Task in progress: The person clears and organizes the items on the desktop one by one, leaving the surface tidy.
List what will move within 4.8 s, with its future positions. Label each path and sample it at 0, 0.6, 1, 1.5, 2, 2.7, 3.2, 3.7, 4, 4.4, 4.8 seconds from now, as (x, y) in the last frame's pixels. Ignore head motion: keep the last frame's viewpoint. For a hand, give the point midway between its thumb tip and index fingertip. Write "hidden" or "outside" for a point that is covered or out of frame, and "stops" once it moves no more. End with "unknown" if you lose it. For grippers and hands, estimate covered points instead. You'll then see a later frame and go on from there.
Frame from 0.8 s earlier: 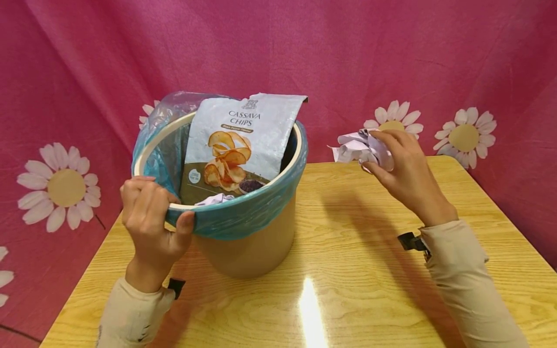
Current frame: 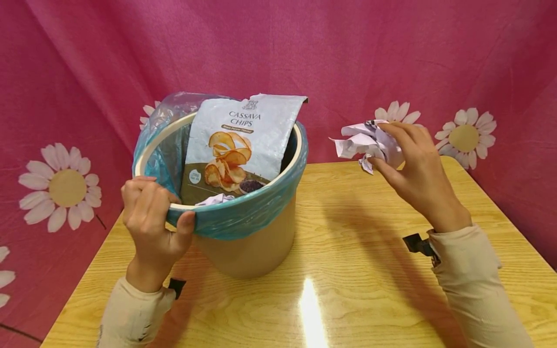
large crumpled white paper: (367, 144) (365, 141) (359, 137) (322, 128) (282, 129) (240, 164) (222, 171) (192, 169) (185, 166) stops
right hand: (373, 146) (374, 146) (370, 142) (336, 136) (299, 134) (262, 141) (252, 166) (231, 156) (250, 154) (321, 136) (353, 133)

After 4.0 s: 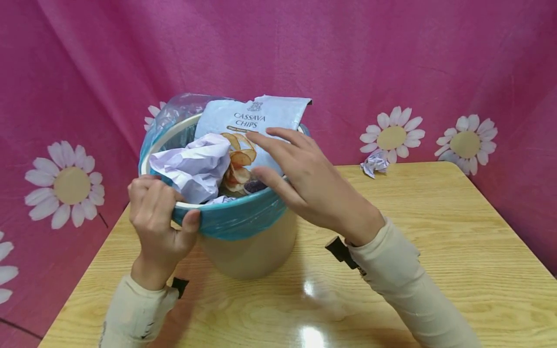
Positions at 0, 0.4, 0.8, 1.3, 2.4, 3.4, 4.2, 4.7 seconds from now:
small crumpled white paper: (375, 164) (375, 164) (375, 164) (375, 164) (373, 160) (374, 171) (385, 170) (382, 164)
left hand: (193, 208) (194, 207) (194, 208) (195, 201) (227, 204) (223, 209) stops
right hand: (256, 155) (326, 139) (356, 136) (364, 145) (368, 162) (375, 171) (383, 170) (382, 164)

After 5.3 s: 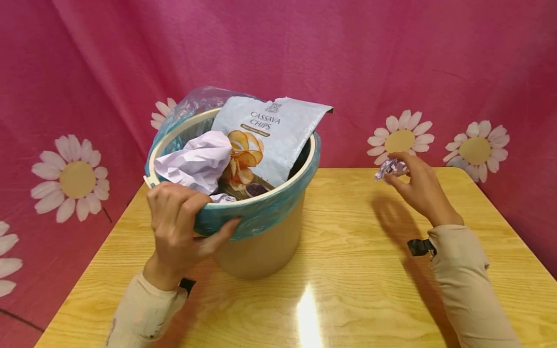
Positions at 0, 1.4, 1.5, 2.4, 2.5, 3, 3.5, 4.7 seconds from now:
small crumpled white paper: (392, 169) (391, 150) (390, 148) (387, 141) (384, 141) (360, 147) (333, 143) (247, 191)
right hand: (385, 167) (385, 151) (384, 150) (382, 147) (381, 147) (356, 154) (333, 155) (280, 161)

